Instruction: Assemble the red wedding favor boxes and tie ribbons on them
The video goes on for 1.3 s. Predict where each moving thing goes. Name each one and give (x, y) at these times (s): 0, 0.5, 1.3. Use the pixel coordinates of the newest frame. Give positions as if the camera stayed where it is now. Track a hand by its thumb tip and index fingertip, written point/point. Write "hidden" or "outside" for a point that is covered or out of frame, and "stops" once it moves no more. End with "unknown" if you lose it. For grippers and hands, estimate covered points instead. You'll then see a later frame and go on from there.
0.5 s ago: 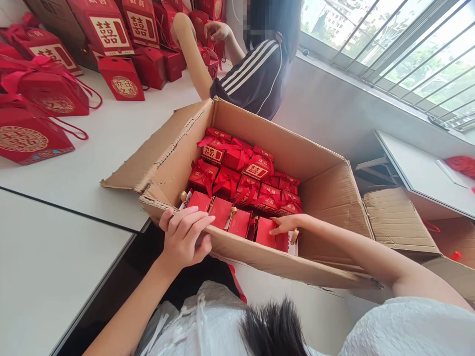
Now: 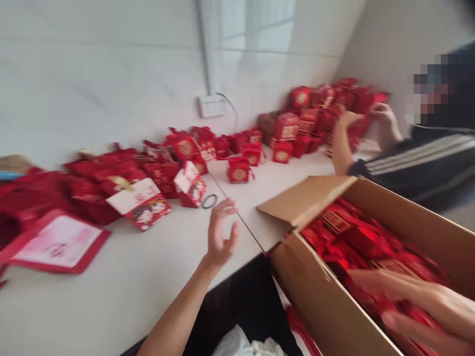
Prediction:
red favor box with pink bride-and-groom panel: (58, 242) (45, 257) (178, 264)
left hand: (234, 224)/(234, 212) (3, 265)/outside (167, 262)/(169, 244)

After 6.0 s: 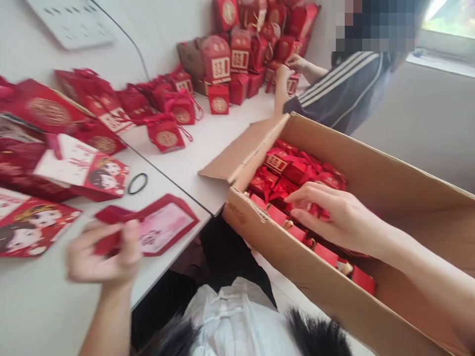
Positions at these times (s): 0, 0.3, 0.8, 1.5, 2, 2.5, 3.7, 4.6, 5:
red favor box with pink bride-and-groom panel: (154, 225) (169, 220) (163, 234) (167, 231) (148, 270) (227, 183) (283, 180) hidden hidden
cartoon couple favor box with red strap: (85, 171) (85, 171) (85, 171) (85, 171) (85, 171) (85, 171) (85, 171) (69, 181) (147, 237)
left hand: (137, 215)/(126, 215) (155, 206)/(153, 203) (152, 216)/(159, 201) (153, 213)/(159, 200) (109, 221)/(130, 192) (111, 212)/(103, 149) (248, 207)/(254, 197) (4, 181)/(13, 183) (98, 245)/(116, 239)
right hand: (291, 208)/(284, 202) (180, 206)/(178, 196) (161, 211)/(165, 204) (166, 206)/(167, 208) (130, 211)/(150, 219) (272, 135)/(256, 135) (307, 162)/(300, 170) (261, 182)/(250, 173) (121, 224)/(122, 217)

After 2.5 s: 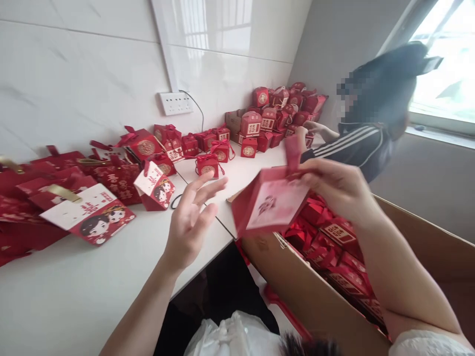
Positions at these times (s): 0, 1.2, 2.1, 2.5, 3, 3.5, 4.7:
red favor box with pink bride-and-groom panel: (269, 203) (303, 215) hidden hidden hidden hidden hidden
cartoon couple favor box with red strap: (154, 187) (154, 187) (147, 190) (187, 243) (186, 243) (190, 242) (191, 242)
left hand: (216, 205)/(215, 175) (272, 233)/(278, 226) (125, 184)/(125, 186) (164, 237)/(170, 237) (176, 236)/(166, 220) (173, 227)/(182, 215) (179, 229)/(169, 210)
right hand: (300, 179)/(290, 178) (325, 202)/(319, 209) (287, 210)/(279, 202) (187, 223)/(187, 218) (161, 225)/(158, 213) (187, 229)/(180, 227) (188, 224)/(188, 227)

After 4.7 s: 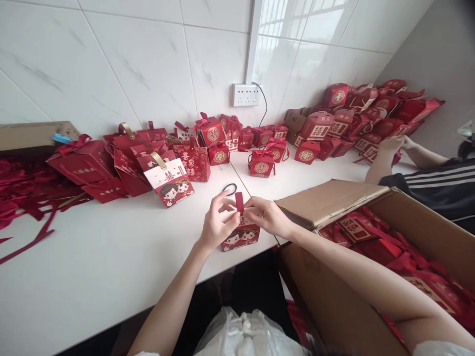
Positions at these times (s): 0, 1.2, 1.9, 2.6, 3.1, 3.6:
cartoon couple favor box with red strap: (240, 228) (253, 235) (237, 226) (253, 232) (274, 238) (287, 240)
left hand: (238, 214)/(233, 194) (264, 264)/(222, 225) (253, 269)/(198, 205) (216, 253)/(218, 220) (233, 268)/(231, 230) (241, 270)/(238, 231)
right hand: (247, 212)/(245, 215) (268, 196)/(267, 194) (266, 201)/(262, 201) (284, 175)/(284, 183) (294, 192)/(283, 186) (307, 194)/(296, 191)

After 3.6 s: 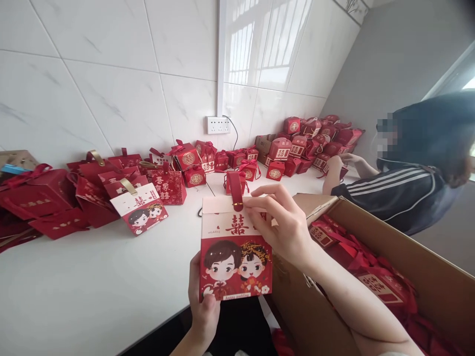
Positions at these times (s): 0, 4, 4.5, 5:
cartoon couple favor box with red strap: (236, 249) (340, 272) hidden hidden
cartoon couple favor box with gold strap: (141, 210) (141, 210) (141, 210) (194, 222)
left hand: (207, 290)/(208, 251) (290, 259)/(295, 248) (191, 203)/(179, 192) (169, 218)/(171, 221)
right hand: (254, 208)/(246, 206) (359, 257)/(363, 266) unknown

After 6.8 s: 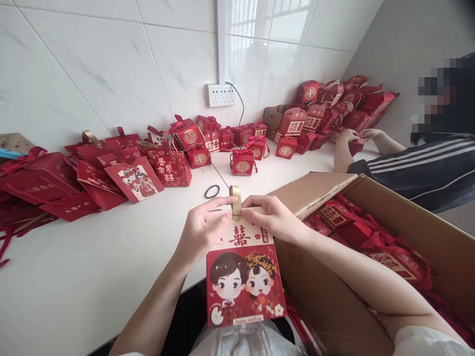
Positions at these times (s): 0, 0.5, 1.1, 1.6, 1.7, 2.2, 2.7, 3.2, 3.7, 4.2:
cartoon couple favor box with gold strap: (243, 272) (248, 282) (252, 280) (253, 280) (254, 280) (255, 279) (260, 308) (262, 319) (285, 217) (324, 243)
left hand: (231, 215)/(237, 202) (235, 223)/(240, 207) (236, 223)/(239, 205) (239, 221)/(241, 206) (237, 220)/(241, 206) (232, 225)/(240, 205) (230, 237)/(241, 211) (229, 244)/(239, 213) (264, 220)/(259, 194) (327, 230)/(319, 207)
right hand: (241, 213)/(240, 218) (243, 222)/(242, 224) (245, 218)/(244, 223) (246, 217)/(247, 224) (247, 216)/(248, 224) (247, 214)/(248, 222) (255, 216)/(257, 235) (258, 223)/(261, 245) (327, 186)/(326, 189) unknown

